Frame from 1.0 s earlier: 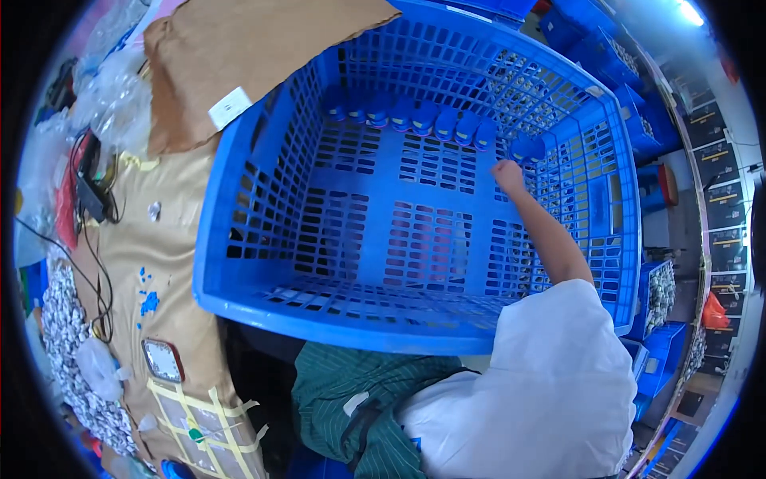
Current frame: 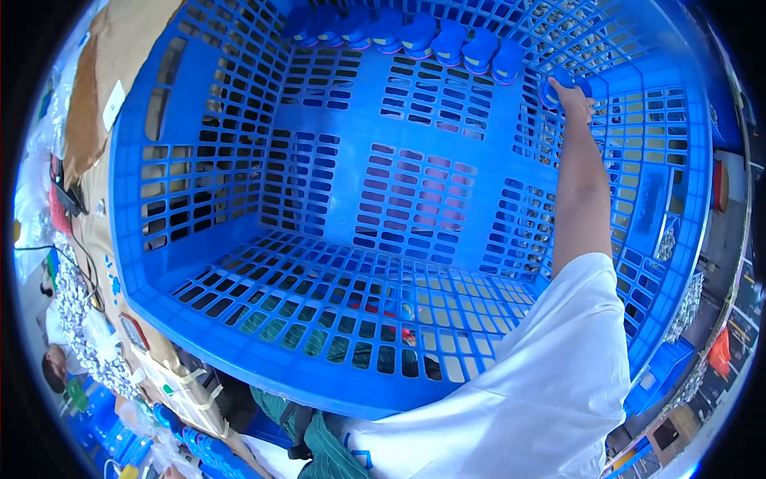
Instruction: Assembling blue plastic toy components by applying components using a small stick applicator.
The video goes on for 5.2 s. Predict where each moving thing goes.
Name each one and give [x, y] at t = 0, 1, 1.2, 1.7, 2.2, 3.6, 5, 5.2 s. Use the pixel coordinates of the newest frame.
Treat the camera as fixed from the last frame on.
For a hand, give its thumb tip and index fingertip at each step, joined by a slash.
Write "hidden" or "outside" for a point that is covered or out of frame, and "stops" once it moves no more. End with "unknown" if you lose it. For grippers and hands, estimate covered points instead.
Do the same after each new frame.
blue plastic toy with pink rim: [557, 91] [118, 310] [79, 323] [107, 323] [173, 461] [199, 446] [191, 452] [187, 449]
blue plastic toy with pink rim: [579, 89] [104, 216] [59, 266] [93, 262] [97, 249] stops
left hand: [155, 449]/[155, 451] [199, 443]/[190, 443] [204, 429]/[193, 427] [216, 409]/[208, 406] [203, 447]/[194, 406] [226, 424]/[211, 400] [227, 423]/[205, 412] [227, 423]/[204, 413]
right hand: [550, 81]/[576, 88] [197, 263]/[150, 221] [97, 288]/[71, 256] [120, 297]/[102, 266] [203, 424]/[186, 414] [147, 309]/[145, 302] [195, 394]/[192, 392] [193, 397]/[189, 395]

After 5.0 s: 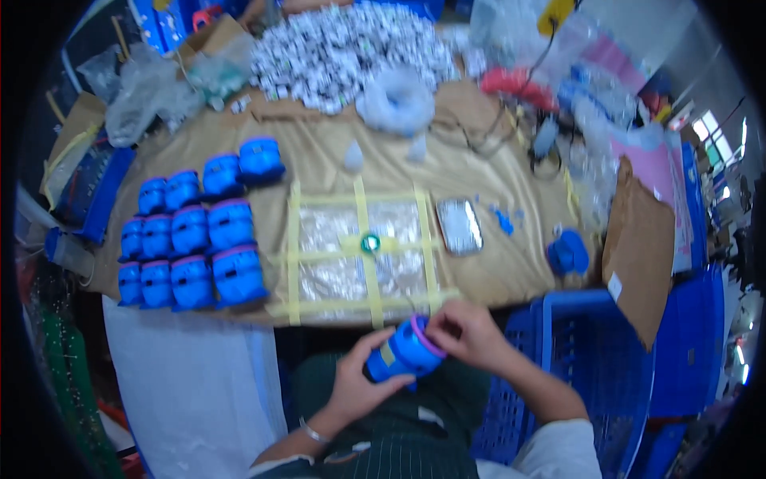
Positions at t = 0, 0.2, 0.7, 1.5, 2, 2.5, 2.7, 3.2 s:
blue plastic toy with pink rim: [405, 352] [402, 346] [400, 357] [395, 354] [397, 354] [378, 341] [376, 342] [208, 197]
left hand: [413, 379]/[392, 331] [409, 378]/[388, 327] [405, 386]/[385, 338] [400, 382]/[379, 337] [401, 382]/[382, 335] [380, 368]/[361, 334] [378, 367]/[358, 337] [196, 210]/[186, 201]
right hand: [433, 331]/[436, 328] [431, 328]/[434, 324] [426, 339]/[434, 333] [424, 337]/[429, 331] [427, 336]/[432, 331] [437, 322]/[438, 318] [436, 321]/[438, 318] [487, 313]/[489, 310]

